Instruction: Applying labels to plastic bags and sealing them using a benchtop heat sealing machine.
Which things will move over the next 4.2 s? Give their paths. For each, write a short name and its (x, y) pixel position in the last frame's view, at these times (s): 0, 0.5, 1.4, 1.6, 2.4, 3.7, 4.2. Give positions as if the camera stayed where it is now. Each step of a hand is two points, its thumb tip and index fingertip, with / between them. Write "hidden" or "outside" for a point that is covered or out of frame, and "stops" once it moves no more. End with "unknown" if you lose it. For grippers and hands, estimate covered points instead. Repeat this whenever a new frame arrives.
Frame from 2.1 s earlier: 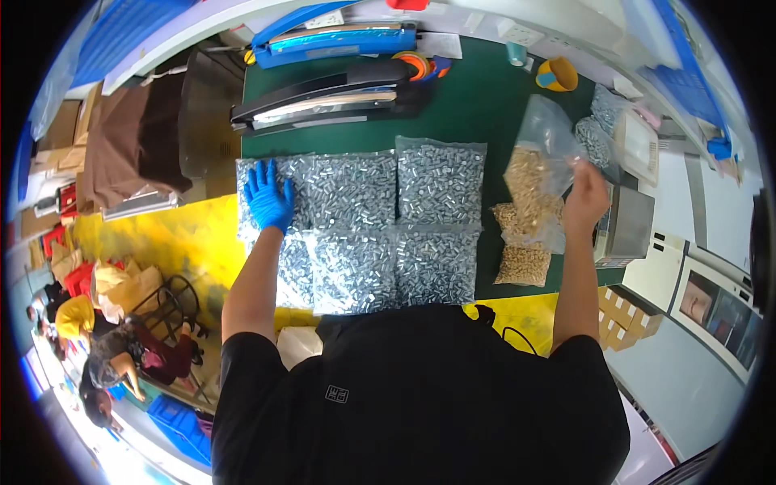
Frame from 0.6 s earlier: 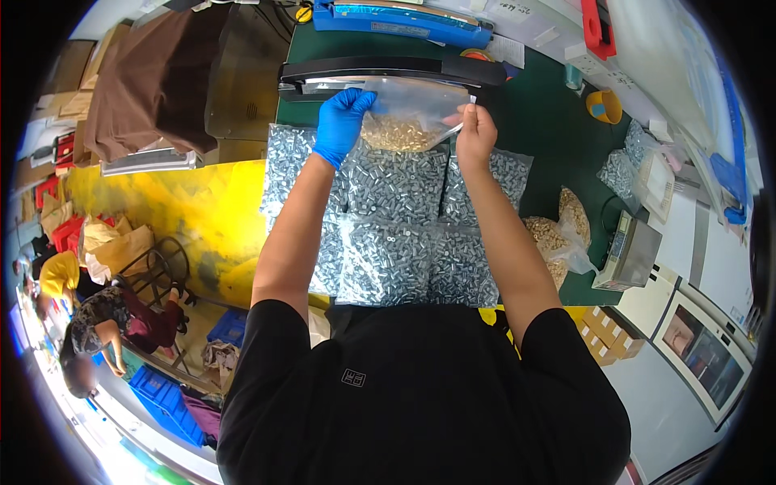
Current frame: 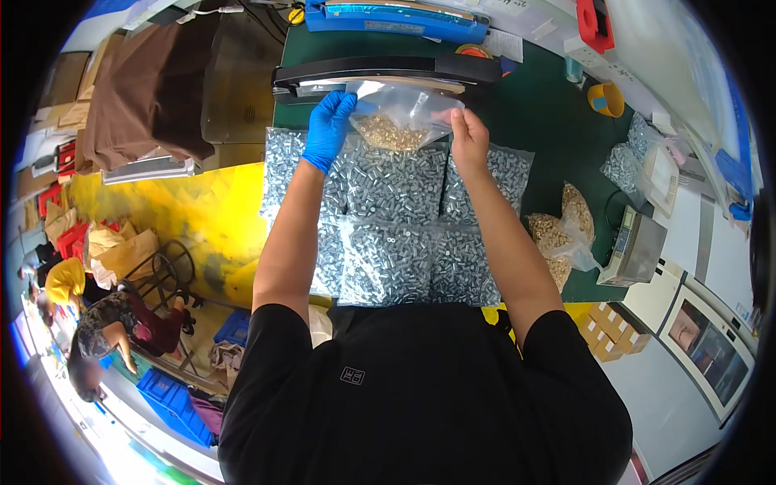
left hand: (355, 99)/(359, 99) (351, 93)/(350, 96) (347, 85)/(350, 89) (349, 77)/(353, 83) (331, 73)/(333, 83) (390, 45)/(372, 50) (383, 43)/(366, 50)
right hand: (454, 110)/(442, 114) (443, 101)/(439, 110) (443, 92)/(445, 90) (445, 88)/(449, 83) (439, 80)/(447, 78) (502, 107)/(489, 106) (422, 184)/(424, 185)

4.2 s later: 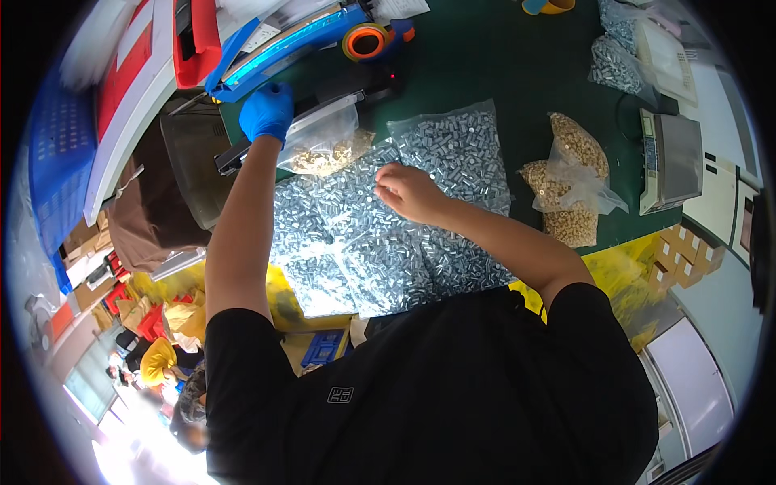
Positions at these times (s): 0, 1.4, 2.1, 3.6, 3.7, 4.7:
black heat sealer lever arm: (309, 103) (288, 103) (288, 103) hidden hidden hidden
left hand: (283, 83)/(279, 94) (361, 272)/(342, 259) (386, 276)/(366, 254) (382, 284)/(365, 263) (382, 284)/(365, 263) (376, 285)/(362, 267)
right hand: (378, 192)/(383, 191) (484, 261)/(500, 256) (480, 261)/(504, 249) (485, 268)/(510, 262) stops

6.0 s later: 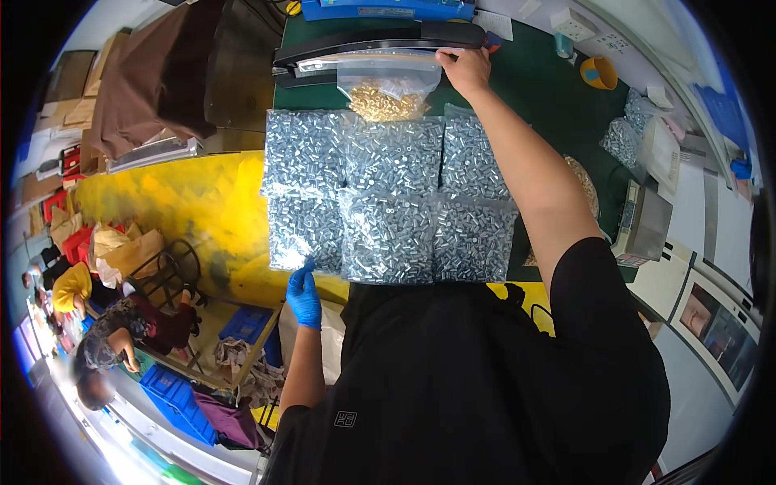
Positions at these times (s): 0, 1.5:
right hand: (438, 53)/(444, 51) (401, 90)/(404, 81)

